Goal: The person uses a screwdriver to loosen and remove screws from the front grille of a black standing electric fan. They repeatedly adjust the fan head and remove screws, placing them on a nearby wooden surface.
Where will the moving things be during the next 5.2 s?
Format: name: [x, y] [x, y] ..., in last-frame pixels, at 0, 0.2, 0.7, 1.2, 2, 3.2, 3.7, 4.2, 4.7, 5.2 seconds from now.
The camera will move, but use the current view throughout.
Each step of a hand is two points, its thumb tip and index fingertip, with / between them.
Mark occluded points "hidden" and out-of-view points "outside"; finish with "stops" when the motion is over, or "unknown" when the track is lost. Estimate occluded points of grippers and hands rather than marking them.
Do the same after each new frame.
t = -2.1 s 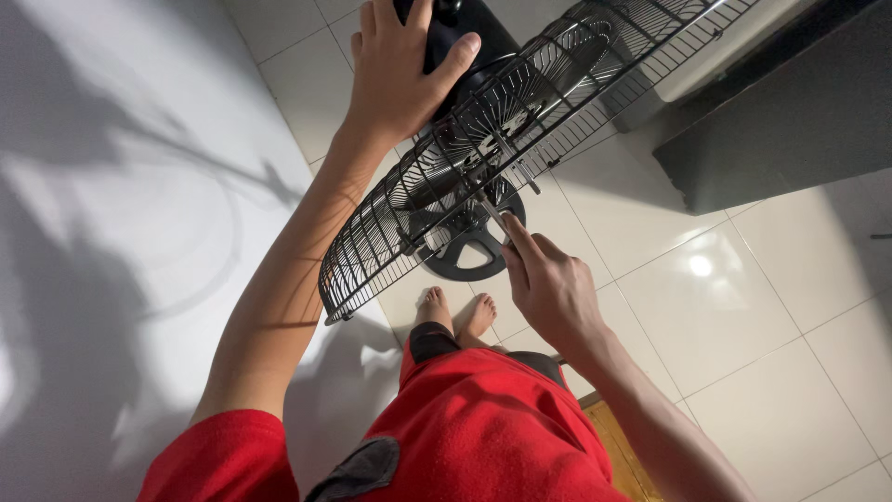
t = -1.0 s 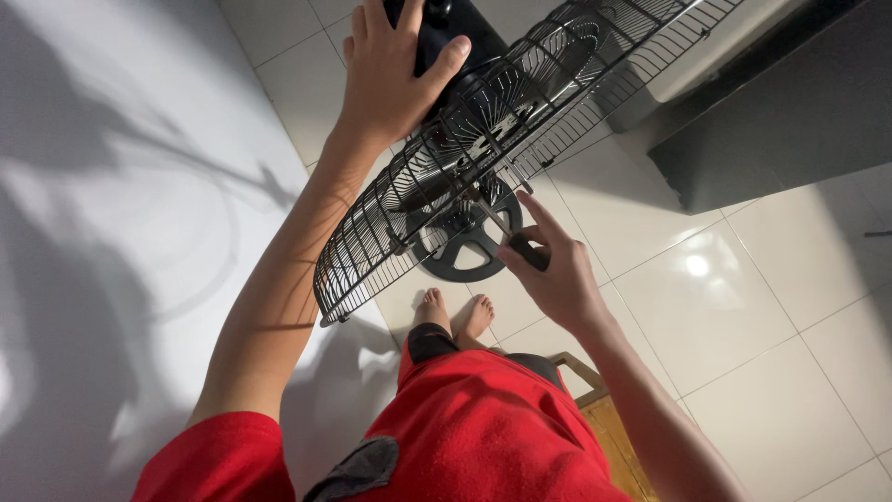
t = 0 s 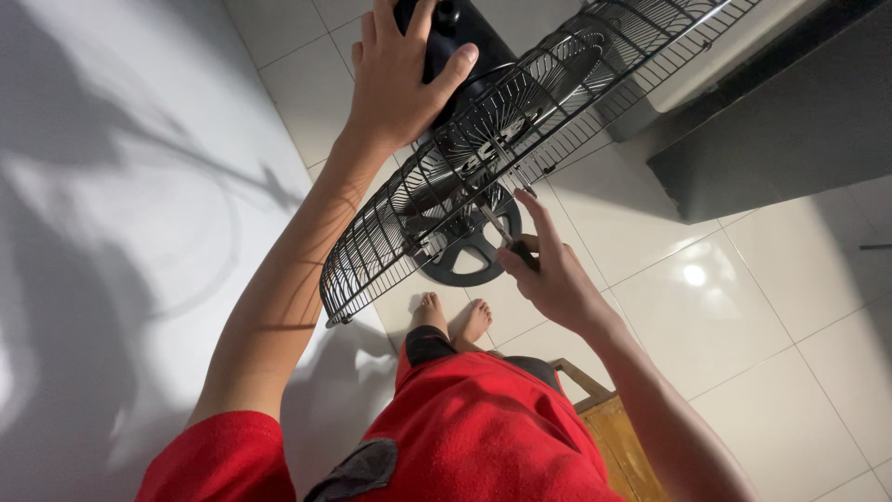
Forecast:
black-handled screwdriver: [517, 247] [526, 257] [523, 254] [519, 265] [516, 267] [517, 266] [519, 256] [522, 263] [521, 257] [519, 266]
left hand: [470, 59]/outside [472, 59]/outside [474, 57]/outside [475, 59]/outside [472, 62]/outside [478, 62]/[442, 3] [478, 62]/[448, 6] [481, 60]/outside stops
right hand: [499, 252]/[517, 189] [530, 232]/[513, 209] [520, 235]/[500, 252] [526, 244]/[497, 271] [526, 250]/[495, 277] [518, 253]/[502, 276] [506, 261]/[514, 270] [524, 250]/[520, 273] [506, 262]/[514, 266] [524, 251]/[499, 260]

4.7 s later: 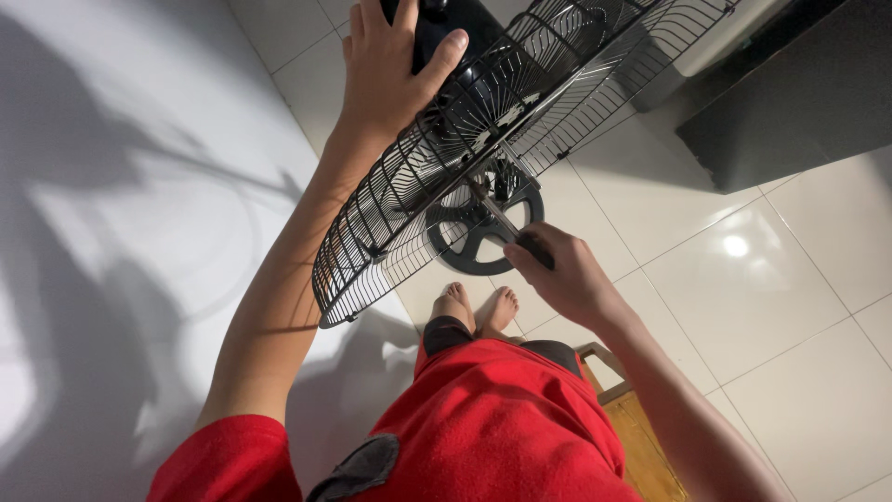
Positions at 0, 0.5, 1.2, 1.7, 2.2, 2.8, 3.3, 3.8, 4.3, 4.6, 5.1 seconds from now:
right hand: [508, 247]/[518, 251] [525, 235]/[501, 245] [538, 224]/[500, 225] [507, 247]/[502, 205] [530, 227]/[496, 210] [509, 245]/[502, 200] [526, 235]/[496, 214] [512, 246]/[505, 204] [518, 235]/[497, 233] [513, 245]/[520, 206] [543, 226]/[508, 218]

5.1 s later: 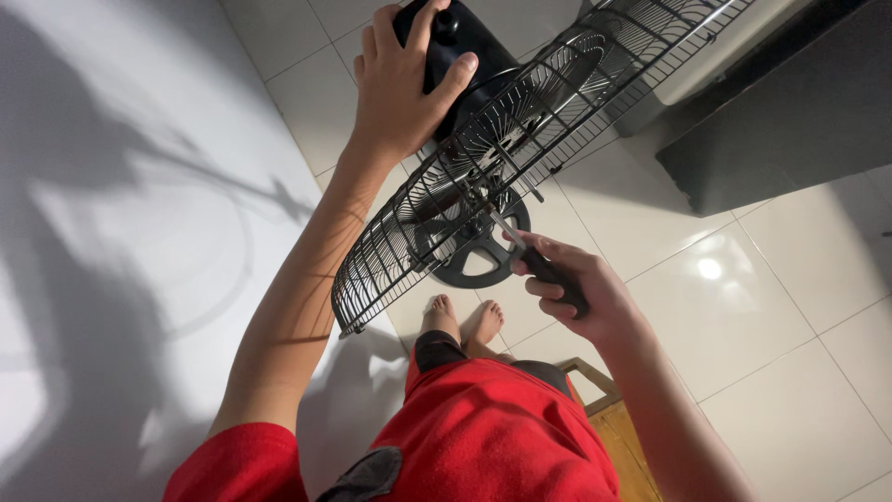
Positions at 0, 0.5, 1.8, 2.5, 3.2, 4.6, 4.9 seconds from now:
right hand: [544, 241]/[510, 232] [516, 260]/[526, 213] [518, 259]/[519, 223] [508, 259]/[505, 228] [512, 260]/[523, 222] [552, 260]/[525, 241] [545, 248]/[513, 275]

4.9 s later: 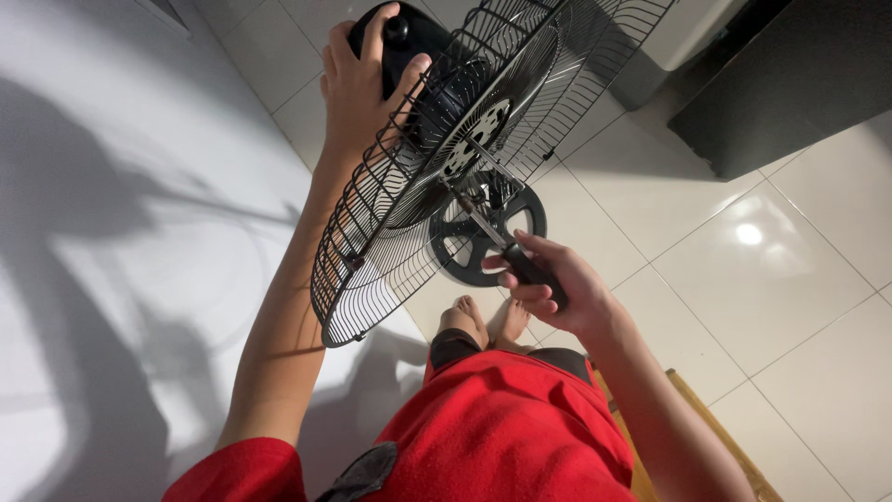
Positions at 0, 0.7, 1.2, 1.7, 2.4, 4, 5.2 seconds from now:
black standing electric fan: [467, 131] [468, 134] [469, 132] [471, 133] [470, 136] [423, 143] [423, 143]
black-handled screwdriver: [516, 255] [512, 270] [513, 258] [487, 214] [466, 218] [538, 370] [521, 389]
small silver screw: hidden hidden hidden hidden hidden [548, 305] [721, 475]
left hand: [427, 65]/[394, 15] [428, 68]/[389, 17] [428, 67]/[385, 14] [428, 68]/[387, 18] [426, 71]/[393, 18] [318, 191]/[308, 184] [521, 340]/[514, 330]
right hand: [521, 232]/[493, 264] [508, 246]/[502, 263] [497, 240]/[494, 257] [465, 207]/[458, 181] [448, 202]/[452, 194] [546, 314]/[537, 316] [556, 385]/[552, 387]

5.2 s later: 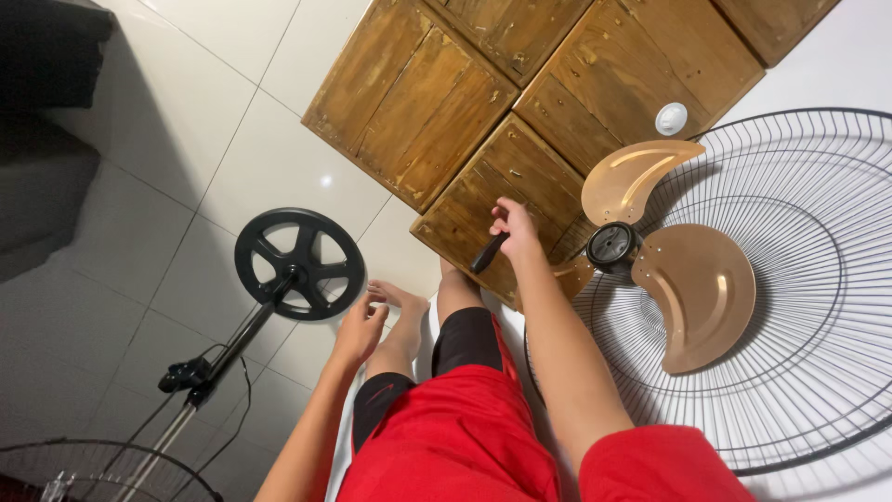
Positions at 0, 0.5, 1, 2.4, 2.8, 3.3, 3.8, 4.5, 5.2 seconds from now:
black standing electric fan: [195, 397] [195, 397] [195, 397] [132, 452] outside outside outside outside outside
black-handled screwdriver: [491, 251] [450, 290] [333, 311] outside outside outside outside outside outside
left hand: [383, 307]/[382, 298] [368, 292]/[372, 281] [323, 346]/[326, 331] outside outside outside outside stops
right hand: [500, 197]/[502, 203] [433, 256]/[429, 264] [326, 330]/[343, 325] outside outside outside outside outside outside

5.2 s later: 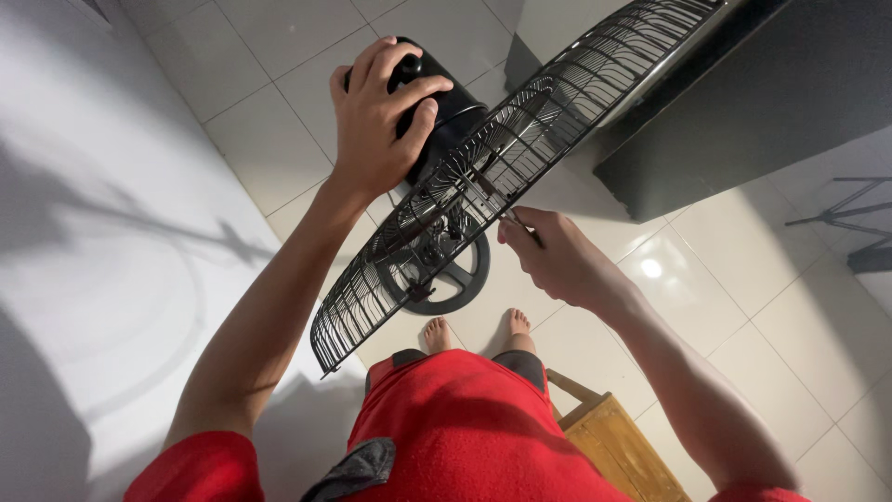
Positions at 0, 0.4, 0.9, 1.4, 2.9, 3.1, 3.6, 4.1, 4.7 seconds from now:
black-handled screwdriver: [531, 234] [514, 215] [534, 254] [527, 243] [534, 257] [535, 255] [531, 254] [543, 239] [543, 246]
right hand: [512, 228]/[514, 251] [507, 221]/[519, 223] [528, 238]/[490, 215] [510, 241]/[510, 199] [526, 238]/[493, 216] [527, 221]/[495, 224] [517, 253]/[503, 265] [550, 210]/[508, 229] [525, 244]/[525, 212]

